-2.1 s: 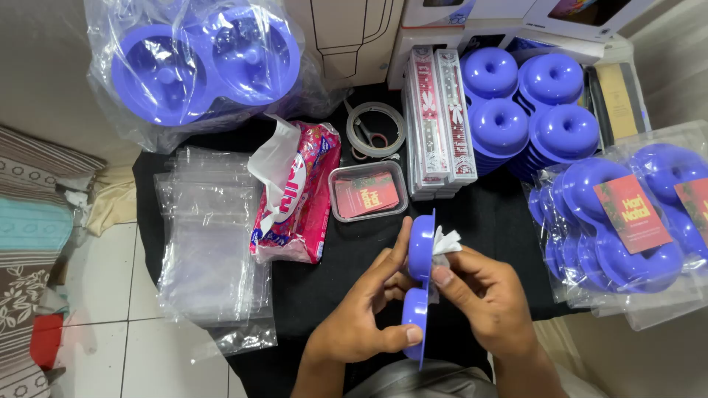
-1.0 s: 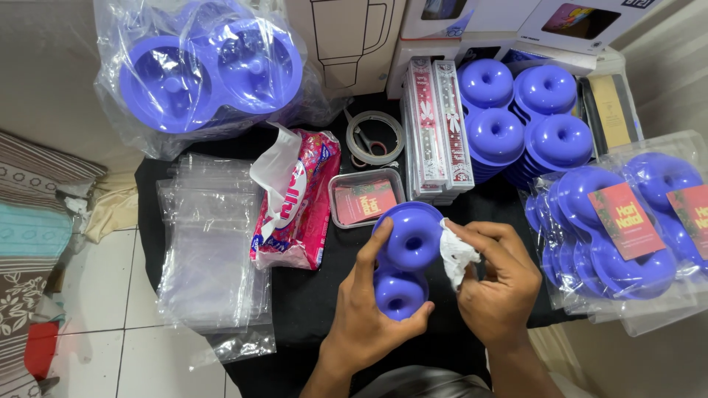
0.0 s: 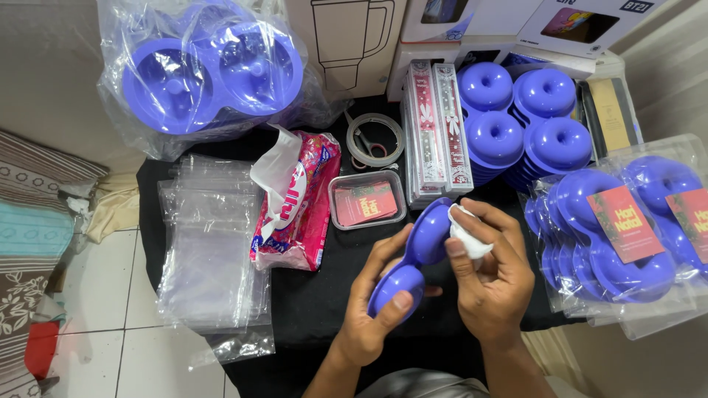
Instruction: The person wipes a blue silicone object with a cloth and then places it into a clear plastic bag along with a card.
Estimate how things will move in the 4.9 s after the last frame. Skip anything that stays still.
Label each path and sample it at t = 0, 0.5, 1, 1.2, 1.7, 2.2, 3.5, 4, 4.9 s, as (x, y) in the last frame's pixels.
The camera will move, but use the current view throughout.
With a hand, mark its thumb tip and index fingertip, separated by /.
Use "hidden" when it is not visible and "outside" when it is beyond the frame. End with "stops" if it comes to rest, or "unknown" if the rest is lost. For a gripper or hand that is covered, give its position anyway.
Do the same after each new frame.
blue double donut mold: (412, 263) (410, 275) (414, 266) (418, 267) (407, 261) (409, 267) (411, 268) (425, 277) (408, 268)
crumpled white tissue: (468, 234) (443, 241) (419, 273) (402, 289) (397, 337) (416, 269) (432, 271) (442, 240) (473, 226)
left hand: (407, 296)/(412, 232) (380, 270)/(419, 243) (357, 262)/(418, 236) (355, 264)/(422, 239) (372, 268)/(398, 240) (374, 275)/(398, 240) (384, 279)/(406, 244) (402, 292)/(423, 254) (365, 275)/(397, 246)
right hand: (453, 240)/(456, 215) (451, 245)/(437, 228) (423, 266)/(415, 261) (412, 284)/(401, 279) (398, 334)/(394, 337) (423, 270)/(411, 264) (435, 276)/(431, 272) (444, 245)/(447, 243) (476, 234)/(469, 229)

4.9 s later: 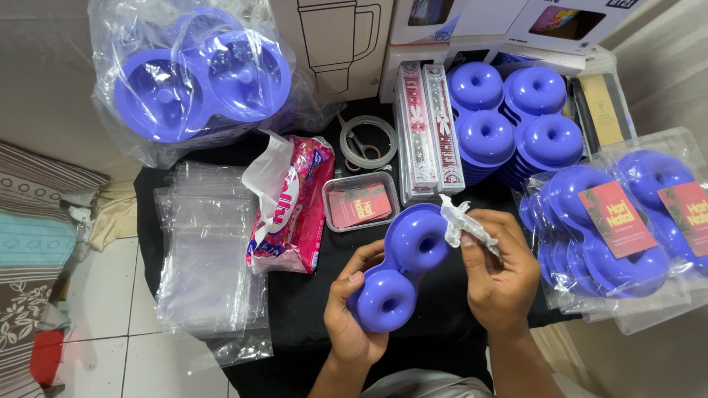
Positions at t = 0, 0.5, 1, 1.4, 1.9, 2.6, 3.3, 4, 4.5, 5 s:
blue double donut mold: (400, 269) (388, 264) (395, 268) (384, 264) (385, 267) (384, 266) (395, 272) (392, 267) (393, 268) (380, 258)
crumpled white tissue: (464, 224) (417, 282) (443, 244) (434, 260) (420, 223) (434, 245) (435, 211) (446, 267) (442, 229) (408, 260)
left hand: (358, 276)/(390, 246) (351, 276)/(377, 242) (355, 278)/(385, 245) (339, 276)/(367, 243) (339, 275)/(371, 246) (334, 276)/(363, 246) (353, 282)/(382, 250) (348, 273)/(378, 243) (345, 275)/(376, 247) (336, 276)/(357, 242)
right hand: (467, 233)/(460, 228) (411, 281)/(406, 272) (448, 248)/(436, 229) (464, 277)/(439, 258) (424, 258)/(419, 229) (429, 264)/(424, 255) (444, 245)/(436, 216) (466, 266)/(448, 269) (458, 233)/(448, 217) (408, 272)/(405, 267)

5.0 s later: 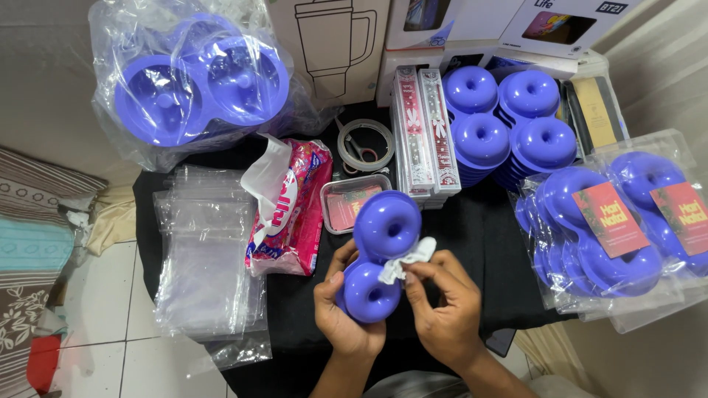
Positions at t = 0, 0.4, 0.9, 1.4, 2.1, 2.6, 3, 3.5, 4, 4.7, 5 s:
blue double donut mold: (378, 259) (374, 257) (364, 256) (388, 254) (376, 256) (383, 256) (400, 260) (389, 264) (389, 270) (402, 277) (404, 283)
crumpled white tissue: (406, 261) (402, 267) (392, 304) (377, 313) (372, 318) (377, 336) (368, 300) (379, 268) (409, 263) (396, 270) (398, 280)
left hand: (335, 277)/(355, 244) (330, 272)/(354, 241) (313, 276)/(348, 238) (317, 299)/(385, 238) (320, 271)/(366, 239) (326, 273)/(378, 238) (334, 299)/(394, 248) (332, 295)/(379, 250) (329, 297)/(386, 253) (344, 304)/(397, 267) (349, 313)/(404, 276)
right hand: (406, 272)/(403, 268) (404, 282)/(397, 273) (384, 318)/(388, 318) (368, 323)/(366, 319) (371, 322)/(372, 298) (392, 337)/(374, 334) (376, 311)/(368, 301) (402, 307)/(386, 276) (424, 279)/(424, 268) (411, 284)/(402, 276) (414, 296)/(406, 288)

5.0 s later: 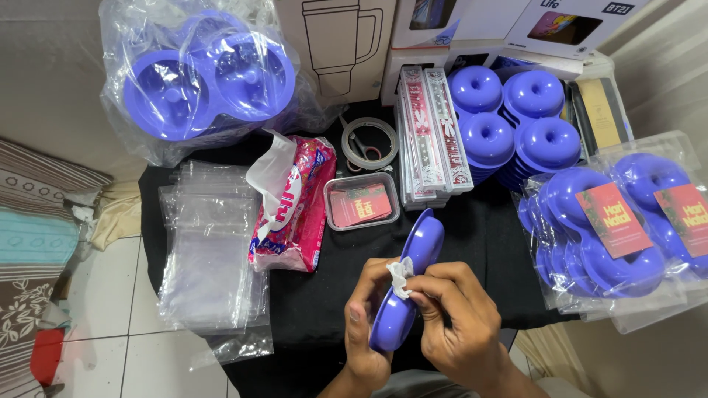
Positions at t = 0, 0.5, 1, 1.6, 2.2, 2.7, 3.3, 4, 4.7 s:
blue double donut mold: (407, 280) (407, 274) (407, 274) (416, 293) (394, 273) (392, 270) (389, 271) (387, 270) (398, 276)
crumpled white tissue: (400, 276) (386, 317) (401, 272) (456, 224) (461, 229) (408, 256) (456, 233) (422, 252) (436, 255)
left hand: (352, 308)/(407, 272) (353, 294)/(410, 260) (351, 284)/(401, 256) (363, 309)/(422, 279) (333, 282)/(385, 257) (339, 279)/(379, 252) (330, 277)/(378, 253) (332, 279)/(374, 252) (345, 285)/(392, 258)
right hand: (416, 292)/(409, 285) (403, 324)/(393, 335) (420, 281)/(412, 271) (465, 229)/(472, 236) (464, 231)/(467, 223) (412, 278)/(396, 283) (472, 242)/(482, 238) (412, 268)/(415, 254) (454, 247)/(444, 256)

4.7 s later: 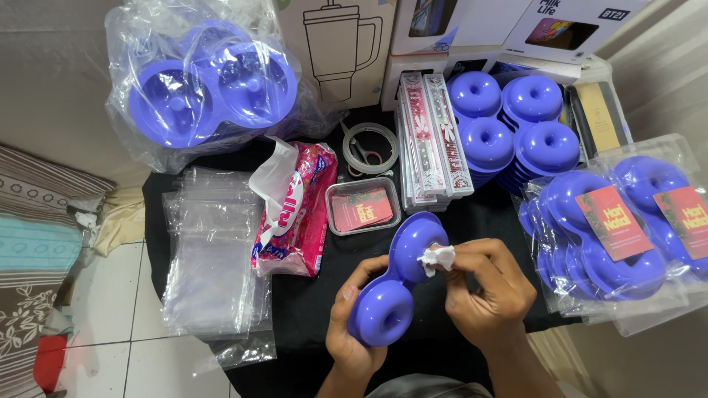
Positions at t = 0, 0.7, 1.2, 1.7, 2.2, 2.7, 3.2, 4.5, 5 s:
blue double donut mold: (399, 280) (392, 279) (382, 273) (399, 275) (413, 280) (415, 287) (415, 289) (404, 295) (408, 287)
crumpled white tissue: (437, 259) (446, 229) (402, 282) (427, 244) (388, 281) (401, 273) (462, 257) (465, 242) (465, 239)
left hand: (347, 289)/(393, 262) (333, 287)/(380, 262) (325, 285)/(369, 258) (352, 279)/(392, 257) (370, 280)/(408, 264) (373, 288)/(414, 272) (374, 291)/(418, 272) (347, 317)/(362, 283) (363, 314)/(377, 269)
right hand: (455, 251)/(445, 260) (446, 238)/(449, 231) (405, 288)/(407, 288) (433, 236)/(433, 227) (411, 284)/(404, 282) (418, 276)/(406, 271) (479, 255)/(473, 253) (460, 246)/(463, 241) (450, 261)/(465, 256)

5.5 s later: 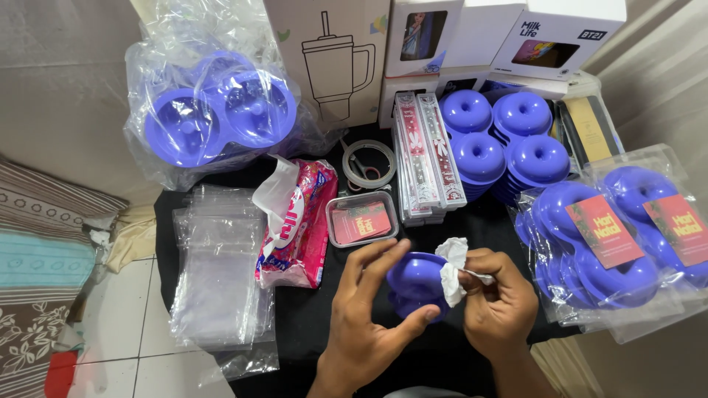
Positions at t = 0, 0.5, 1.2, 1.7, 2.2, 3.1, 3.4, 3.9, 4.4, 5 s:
blue double donut mold: (418, 285) (407, 260) (385, 253) (380, 256) (377, 261) (409, 295) (410, 302) (408, 296) (393, 263) (394, 266)
crumpled white tissue: (454, 269) (462, 245) (415, 238) (417, 261) (421, 259) (432, 288) (452, 282) (457, 274) (427, 263) (419, 251)
left hand: (434, 308)/(405, 244) (400, 258)/(408, 234) (365, 258)/(358, 231) (364, 260)/(356, 231) (362, 266)/(346, 239) (399, 282)/(404, 293) (393, 289)/(395, 295) (365, 292)/(373, 292) (380, 278)/(368, 236) (396, 267)/(368, 230)
right hand: (463, 269)/(465, 276) (474, 241)/(474, 237) (414, 234)/(413, 240) (412, 248)/(405, 248) (423, 256)/(418, 261) (428, 288)/(430, 280) (455, 283)/(450, 281) (466, 276)/(448, 276) (441, 262)/(424, 261) (435, 263)/(420, 249)

